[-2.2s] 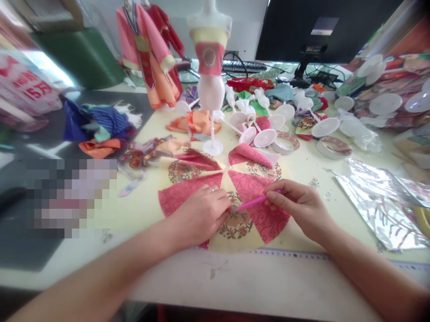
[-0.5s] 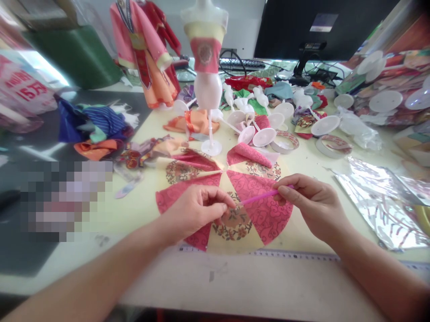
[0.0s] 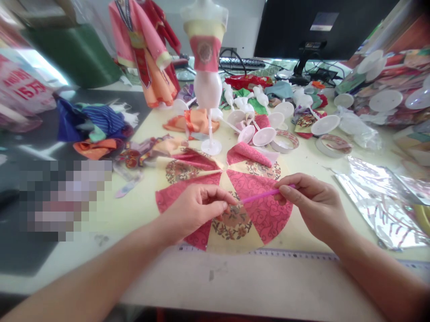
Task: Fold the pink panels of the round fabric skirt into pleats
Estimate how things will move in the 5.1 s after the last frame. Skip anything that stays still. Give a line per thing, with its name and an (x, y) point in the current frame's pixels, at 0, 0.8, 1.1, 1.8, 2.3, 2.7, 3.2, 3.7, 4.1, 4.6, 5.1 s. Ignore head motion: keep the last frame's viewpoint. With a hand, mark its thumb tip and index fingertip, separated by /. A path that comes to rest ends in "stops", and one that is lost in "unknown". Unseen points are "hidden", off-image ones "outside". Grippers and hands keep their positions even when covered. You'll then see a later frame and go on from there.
left hand: (230, 205)/(237, 205) (229, 206)/(236, 207) (229, 206)/(236, 207) (229, 210)/(235, 212) (232, 217)/(240, 219) (233, 220)/(240, 224) (229, 219)/(237, 226) (228, 221)/(237, 227) (217, 208)/(227, 212) (221, 205)/(231, 209) (222, 203)/(234, 207)
right hand: (281, 187)/(278, 189) (281, 186)/(278, 188) (282, 186)/(279, 188) (282, 186)/(279, 187) (281, 187)/(278, 188) (280, 188)/(276, 189) (278, 187)/(276, 189) (279, 187)/(276, 188) (280, 186)/(278, 189) (289, 173)/(285, 184) (284, 177)/(281, 185)

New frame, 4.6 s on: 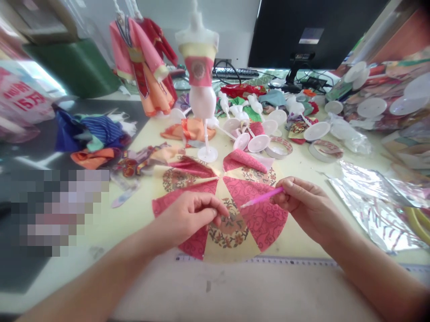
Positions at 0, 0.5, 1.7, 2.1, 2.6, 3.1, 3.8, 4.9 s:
pink pen: (267, 196) (265, 197) (265, 198) (265, 197) (265, 197) (265, 199) (261, 207) (264, 216)
left hand: (218, 212)/(227, 217) (218, 210)/(230, 214) (220, 211)/(233, 211) (222, 210)/(232, 209) (222, 210)/(232, 209) (218, 208)/(229, 208) (212, 211)/(224, 208) (222, 239)/(232, 240)
right hand: (282, 180)/(279, 190) (278, 183)/(276, 191) (278, 185)/(275, 193) (278, 186)/(276, 194) (278, 188)/(276, 194) (277, 188)/(275, 195) (270, 197)/(270, 203) (267, 203)/(271, 214)

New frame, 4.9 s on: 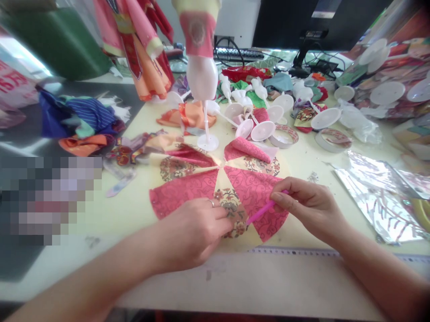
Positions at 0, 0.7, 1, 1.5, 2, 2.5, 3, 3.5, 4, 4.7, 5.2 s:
pink pen: (267, 207) (267, 208) (266, 208) (266, 206) (266, 205) (265, 206) (265, 204) (265, 204) (277, 198) (281, 190) (274, 194)
left hand: (222, 230)/(233, 231) (223, 232)/(229, 235) (227, 232)/(234, 235) (227, 232)/(236, 235) (225, 237)/(237, 235) (224, 239)/(234, 227) (225, 244)/(235, 226) (230, 248)/(243, 226) (225, 234)/(242, 214) (225, 204)/(234, 199) (232, 206)/(233, 209)
right hand: (271, 194)/(275, 205) (271, 194)/(274, 205) (270, 192)/(275, 205) (269, 191)/(276, 204) (268, 190)/(276, 202) (267, 189)/(276, 202) (268, 187)/(278, 202) (267, 188)/(274, 201) (286, 176)/(293, 193) (296, 174)/(296, 187) (289, 176)/(288, 189)

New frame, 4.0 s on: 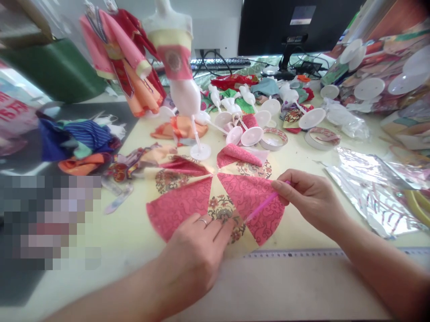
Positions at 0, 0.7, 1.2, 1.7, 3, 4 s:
pink pen: (266, 202) (268, 195) (263, 199) (261, 199) (259, 201) (262, 216)
left hand: (220, 242)/(235, 221) (217, 212)/(226, 206) (223, 214)/(225, 217) (225, 216)/(227, 220) (230, 222)/(228, 224) (224, 218)/(222, 221)
right hand: (272, 181)/(282, 196) (279, 179)/(283, 190) (274, 181)/(276, 193) (275, 181)/(277, 195) (270, 181)/(274, 198) (264, 195)/(273, 210)

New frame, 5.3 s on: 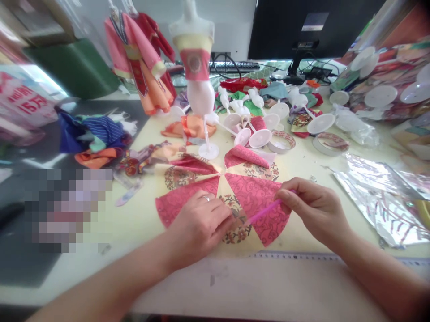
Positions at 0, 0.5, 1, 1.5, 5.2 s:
pink pen: (271, 207) (268, 198) (266, 216) (263, 217) hidden
left hand: (235, 219)/(226, 224) (227, 211)/(228, 216) (226, 206)/(226, 211) (226, 206)/(225, 211) unknown
right hand: (278, 189)/(281, 202) (279, 180)/(281, 194) (272, 202)/(275, 211) (268, 203)/(271, 212) unknown

